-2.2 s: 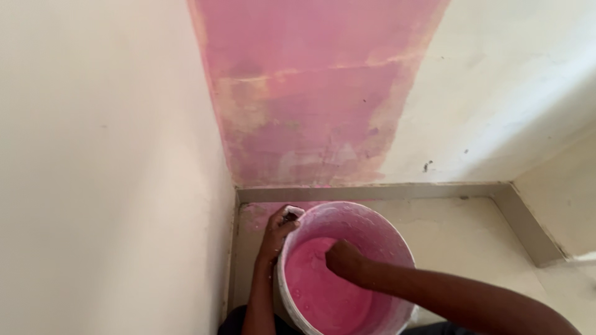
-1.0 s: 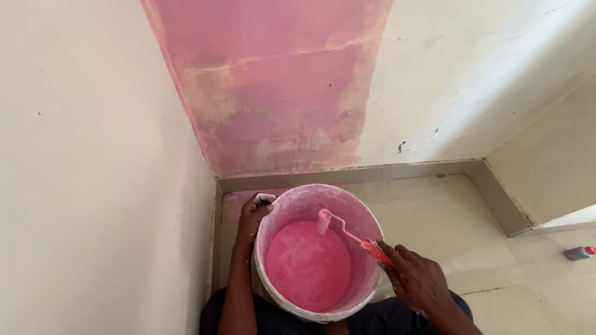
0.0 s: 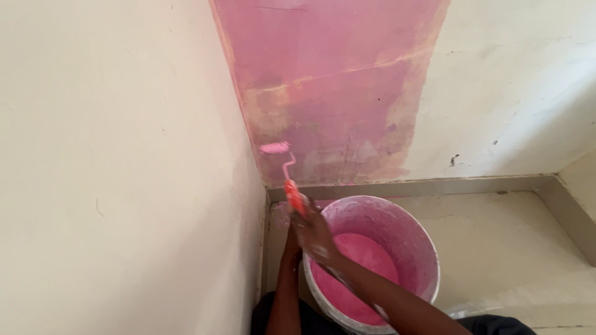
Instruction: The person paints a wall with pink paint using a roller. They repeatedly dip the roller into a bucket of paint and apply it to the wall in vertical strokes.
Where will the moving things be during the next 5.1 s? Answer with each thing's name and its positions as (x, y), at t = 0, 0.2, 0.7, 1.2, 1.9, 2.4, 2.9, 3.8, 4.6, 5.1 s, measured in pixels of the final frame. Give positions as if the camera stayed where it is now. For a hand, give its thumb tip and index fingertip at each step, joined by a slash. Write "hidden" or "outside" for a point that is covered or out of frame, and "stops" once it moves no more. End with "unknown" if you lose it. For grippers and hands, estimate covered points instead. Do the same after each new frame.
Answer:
small paint roller with orange-red handle: (287, 175) (275, 156) (265, 74) (277, 174) (268, 84) (283, 169) (258, 50) (288, 67) (288, 136) (305, 33)
right hand: (295, 214)/(296, 195) (274, 194)/(279, 174) (265, 127)/(277, 116) (265, 199)/(277, 203) (267, 134)/(279, 135) (278, 184)/(272, 192) (261, 92)/(267, 100) (307, 99)/(287, 108) (300, 155)/(286, 164) (316, 69)/(311, 77)

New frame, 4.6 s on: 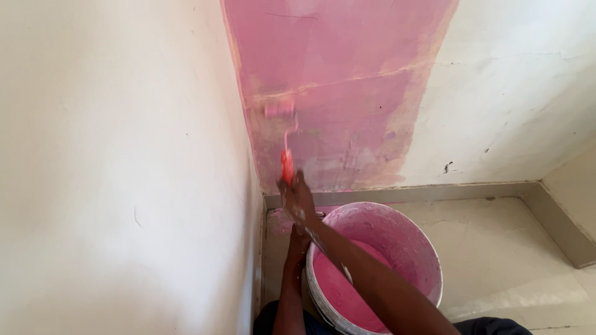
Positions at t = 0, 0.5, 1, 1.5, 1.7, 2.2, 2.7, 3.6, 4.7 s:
small paint roller with orange-red handle: (286, 142) (306, 41) (338, 128) (373, 74) (351, 139) (344, 92) (311, 107) (319, 35) hidden
left hand: (320, 223)/(318, 215) (320, 225)/(321, 217) (317, 224)/(317, 217) (316, 225)/(317, 217) (314, 224)/(317, 217) (341, 123)/(334, 134) (311, 135)/(305, 141) (317, 63)/(304, 72) outside
right hand: (298, 162)/(283, 170) (316, 77)/(310, 84) (340, 155)/(329, 153) (375, 115)/(364, 116) (350, 169)/(349, 174) (335, 140)/(342, 125) (429, 186)/(418, 177) (467, 257)/(453, 252) (459, 255)/(445, 250)

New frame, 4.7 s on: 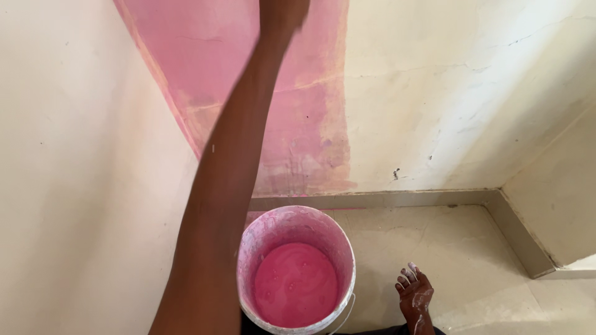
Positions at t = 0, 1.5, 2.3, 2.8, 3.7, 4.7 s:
small paint roller with orange-red handle: hidden (217, 124) (238, 214) (231, 187) (228, 186) (228, 183)
left hand: outside (222, 142)/(229, 146) (237, 219)/(239, 233) (229, 196)/(228, 209) stops

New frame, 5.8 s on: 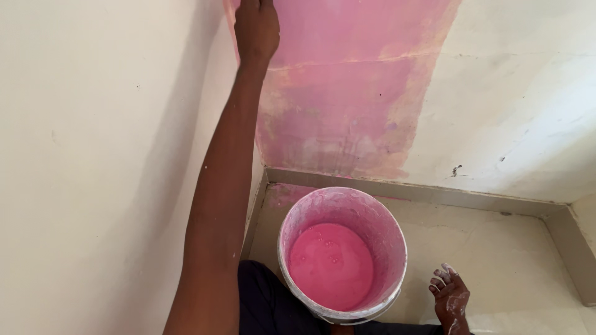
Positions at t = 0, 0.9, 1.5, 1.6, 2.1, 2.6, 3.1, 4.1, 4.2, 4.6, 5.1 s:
small paint roller with orange-red handle: hidden (265, 89) (261, 84) (267, 120) (270, 131) (265, 56) (274, 161) (281, 158) (280, 162) (288, 50) hidden
left hand: outside/(264, 5) (268, 106)/(266, 99) (266, 104)/(265, 101) (271, 133)/(274, 136) (275, 141)/(277, 142) (268, 82)/(272, 85) (275, 169)/(274, 177) (283, 167)/(285, 175) (283, 169)/(284, 177) (286, 82)/(284, 75) outside

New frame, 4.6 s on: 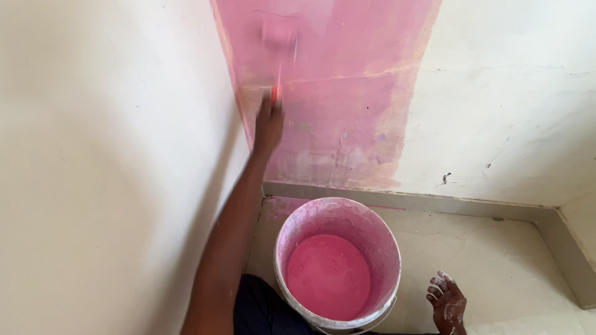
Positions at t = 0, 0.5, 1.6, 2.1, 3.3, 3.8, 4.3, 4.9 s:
small paint roller with orange-red handle: (279, 69) hidden hidden (320, 113) (298, 124) hidden hidden (268, 134)
left hand: (279, 98)/(277, 92) outside outside (321, 135)/(315, 139) (298, 145)/(293, 148) unknown

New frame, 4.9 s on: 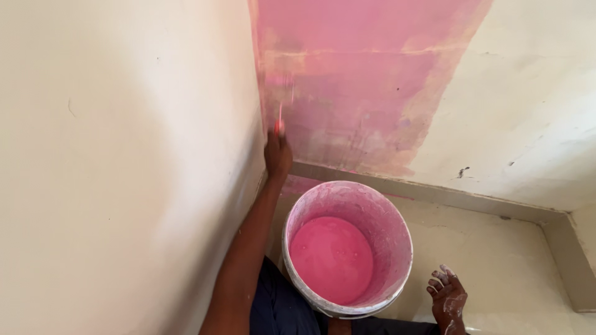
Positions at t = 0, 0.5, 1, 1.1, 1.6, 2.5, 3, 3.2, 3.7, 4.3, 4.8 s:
small paint roller with orange-red handle: (280, 107) (278, 38) (283, 156) (282, 151) (277, 26) (278, 173) (276, 154) (274, 140) (267, 61) (277, 117) (270, 79)
left hand: (283, 125)/(280, 127) (279, 69)/(275, 66) (283, 165)/(280, 171) (283, 160)/(280, 163) (275, 60)/(270, 62) (276, 178)/(273, 189) (275, 161)/(269, 177) (271, 147)/(264, 163) (265, 82)/(260, 103) (277, 133)/(273, 146) (271, 101)/(268, 116)

